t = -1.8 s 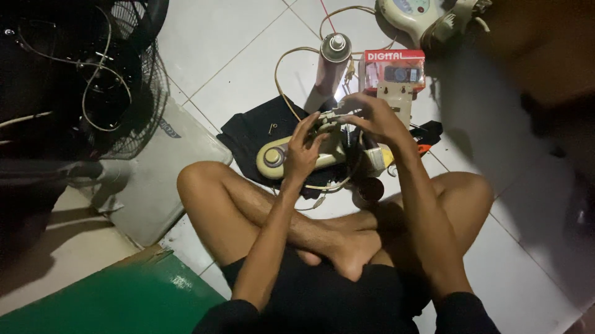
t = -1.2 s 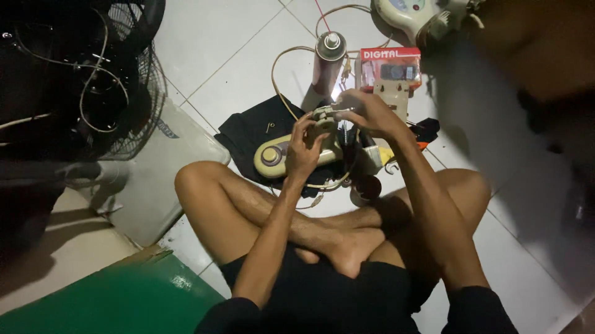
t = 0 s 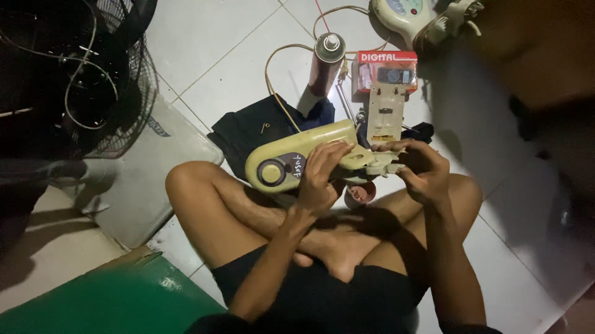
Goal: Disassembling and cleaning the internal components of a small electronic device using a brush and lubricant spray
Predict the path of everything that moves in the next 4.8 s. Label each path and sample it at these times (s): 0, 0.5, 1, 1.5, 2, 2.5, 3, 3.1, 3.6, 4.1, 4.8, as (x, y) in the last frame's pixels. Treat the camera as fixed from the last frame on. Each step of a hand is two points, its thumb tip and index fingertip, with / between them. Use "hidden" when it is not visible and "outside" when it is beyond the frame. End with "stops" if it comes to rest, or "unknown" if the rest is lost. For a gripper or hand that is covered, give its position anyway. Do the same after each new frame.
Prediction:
cream fan base housing with dial: (305, 153) (304, 156) (341, 189) (331, 188) (333, 190) (330, 186) (322, 175) (314, 173) (307, 156) (317, 148) (331, 134)
cream plastic fan neck joint: (377, 163) (371, 167) (359, 123) (356, 122) (356, 123) (351, 121) (346, 126) (351, 132) (367, 143) (388, 145) (371, 159)
left hand: (340, 167)/(353, 145) (347, 169)/(349, 143) (359, 165)/(330, 111) (354, 165)/(342, 107) (353, 169)/(344, 122) (349, 165)/(335, 122) (352, 165)/(318, 110) (355, 166)/(328, 115) (362, 162)/(352, 128) (346, 171)/(353, 141) (367, 179)/(342, 162)
right hand: (396, 168)/(396, 147) (380, 176)/(383, 155) (373, 133)/(368, 118) (370, 133)/(357, 123) (372, 131)/(358, 126) (364, 146)/(357, 121) (356, 159)/(364, 129) (356, 158)/(377, 122) (339, 164)/(374, 114) (354, 166)/(377, 116) (349, 181)/(363, 135)

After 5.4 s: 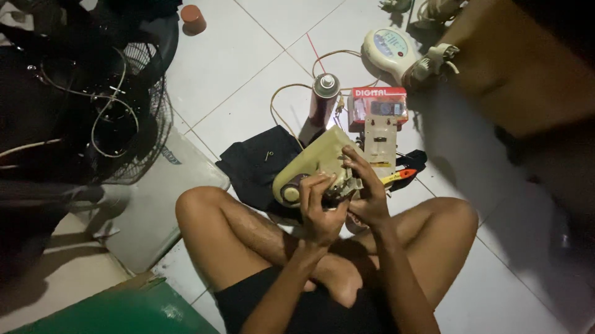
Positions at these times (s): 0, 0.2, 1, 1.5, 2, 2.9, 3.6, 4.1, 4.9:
cream fan base housing with dial: (318, 163) (319, 166) (322, 180) (321, 179) (308, 154) (294, 104) (300, 155) (310, 169) (305, 175)
cream plastic fan neck joint: (348, 186) (351, 187) (367, 220) (366, 219) (296, 164) (205, 114) (274, 136) (293, 138) (317, 157)
left hand: (348, 189)/(336, 180) (341, 194)/(332, 188) (351, 220)/(359, 215) (346, 221)/(358, 214) (299, 173)/(287, 154) (236, 126)/(202, 121) (297, 143)/(272, 132) (307, 148)/(290, 136) (328, 165)/(313, 152)
right hand: (332, 191)/(343, 161) (350, 197)/(357, 156) (327, 155)/(333, 160) (326, 149)/(327, 146) (562, 289)/(553, 282) (289, 183)/(303, 155) (333, 171)/(330, 161) (384, 181)/(390, 162) (375, 185)/(380, 178)

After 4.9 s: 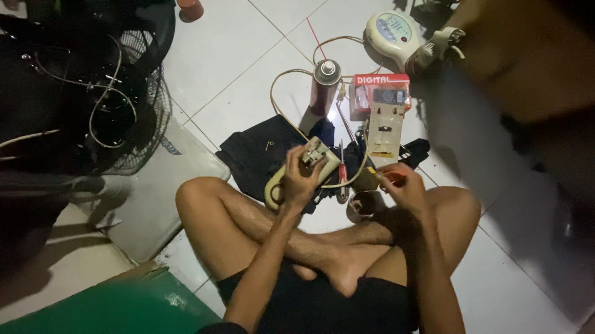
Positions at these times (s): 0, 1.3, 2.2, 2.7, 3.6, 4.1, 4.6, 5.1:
cream plastic fan neck joint: (314, 153) (316, 160) (323, 167) (323, 177) (312, 187) (310, 177) (320, 151) (311, 141)
paintbrush with yellow and orange handle: (379, 174) (373, 130) (394, 133) (398, 157) (418, 173) (425, 174) (406, 146) (379, 147)
left hand: (325, 161)/(309, 148) (325, 169)/(311, 157) (326, 176)/(314, 164) (330, 184)/(319, 171) (319, 189)/(306, 179) (319, 181)/(302, 170) (325, 168)/(315, 142) (324, 153)/(309, 130)
right hand: (374, 180)/(379, 174) (389, 114)/(387, 117) (398, 124)/(399, 128) (389, 161)/(398, 156) (433, 171)/(435, 175) (442, 172)/(442, 176) (422, 147)/(426, 151) (380, 146)/(387, 147)

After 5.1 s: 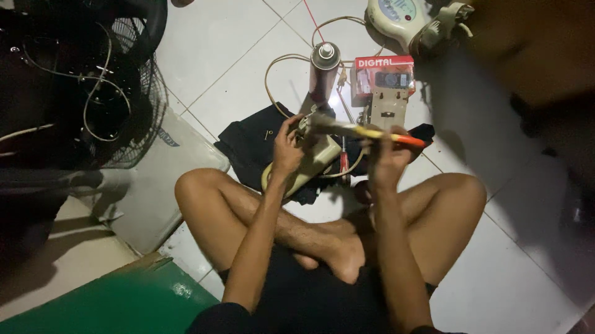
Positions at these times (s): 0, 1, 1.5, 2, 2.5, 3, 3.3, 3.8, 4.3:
cream fan base housing with dial: (307, 158) (297, 162) (286, 170) (288, 169) (286, 165) (285, 166) (287, 168) (290, 164) (296, 165)
cream plastic fan neck joint: (305, 127) (311, 133) (311, 139) (312, 138) (314, 137) (312, 142) (312, 143) (373, 140) (370, 159)
paintbrush with yellow and orange handle: (369, 133) (388, 155) (391, 150) stops
left hand: (319, 139)/(303, 116) (316, 149)/(299, 139) (322, 150)/(307, 135) (323, 150)/(307, 136) (324, 150)/(307, 135) (323, 155)/(307, 136) (320, 159)/(309, 140) (326, 169)/(314, 152) (334, 182)/(325, 163)
right hand: (376, 130)/(383, 131) (402, 143)/(421, 150) (321, 138)/(315, 121) (322, 135)/(319, 120) (328, 133)/(325, 120) (321, 142)/(317, 126) (323, 142)/(321, 127) (384, 135)/(380, 131) (391, 154)/(384, 151)

